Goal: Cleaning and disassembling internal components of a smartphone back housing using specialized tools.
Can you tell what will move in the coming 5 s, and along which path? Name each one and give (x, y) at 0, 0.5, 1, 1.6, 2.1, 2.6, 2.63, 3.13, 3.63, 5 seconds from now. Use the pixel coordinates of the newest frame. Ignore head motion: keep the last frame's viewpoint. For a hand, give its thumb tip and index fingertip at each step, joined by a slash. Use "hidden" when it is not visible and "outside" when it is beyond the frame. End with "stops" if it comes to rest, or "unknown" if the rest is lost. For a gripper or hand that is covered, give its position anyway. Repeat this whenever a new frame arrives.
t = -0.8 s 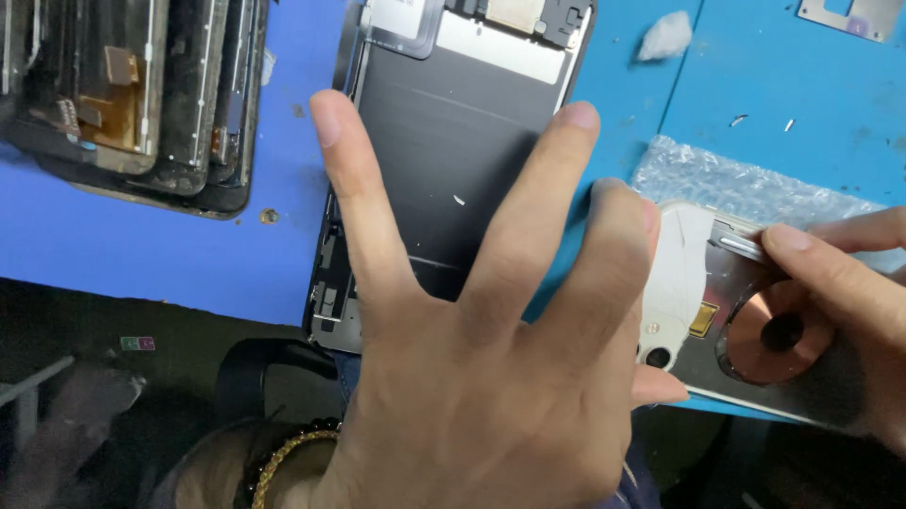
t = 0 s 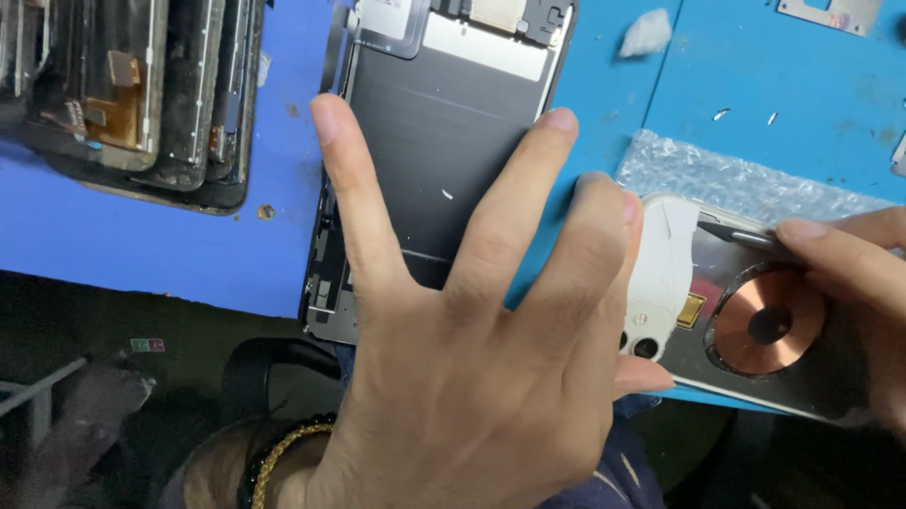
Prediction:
white phone back housing with copper coil: (739, 315) (746, 320) (757, 322) (759, 322) (748, 306) (765, 303) (769, 304) (777, 306) (790, 309) (900, 352)
metal craft knife: (757, 242) (752, 229) (789, 207) (786, 195) (869, 177) (744, 212) (745, 211) (790, 218) (741, 211) hidden
left hand: (700, 371)/(597, 229) (694, 381)/(600, 224) (689, 390)/(609, 230) (684, 384)/(606, 221) (667, 374)/(586, 251) (683, 372)/(626, 188) (684, 372)/(629, 188) (694, 372)/(633, 189) (718, 376)/(682, 174) (769, 252)/(812, 211)
right hand: (805, 290)/(806, 223) (789, 286)/(805, 224) (812, 274)/(812, 203) (728, 236)/(716, 174) (858, 230)/(853, 173) (790, 286)/(783, 201) (785, 280)/(779, 198) (821, 278)/(824, 202) (770, 277)/(795, 192) (829, 226)/(816, 155)

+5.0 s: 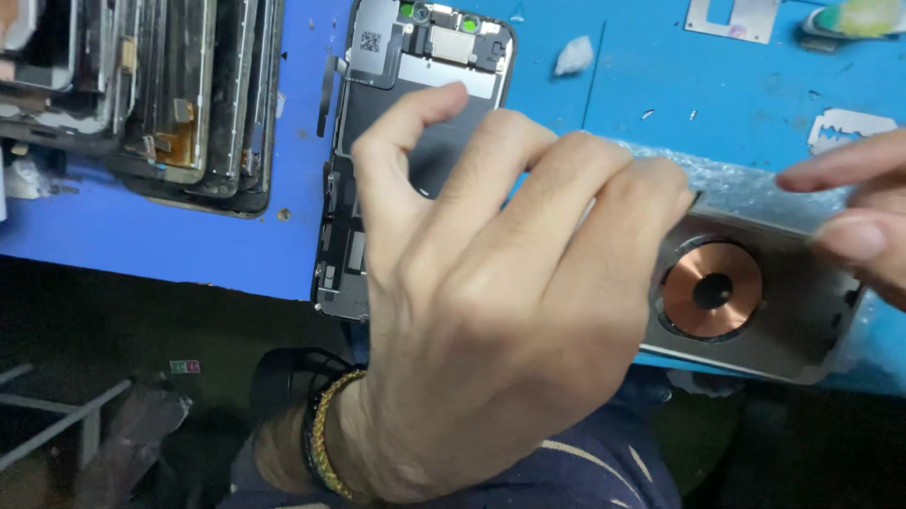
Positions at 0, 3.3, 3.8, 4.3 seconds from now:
white phone back housing with copper coil: (697, 287) (644, 235) (682, 296) (707, 328)
left hand: (607, 230)/(626, 199) (586, 286)/(566, 151) (589, 333)/(604, 184) (592, 365)/(631, 196)

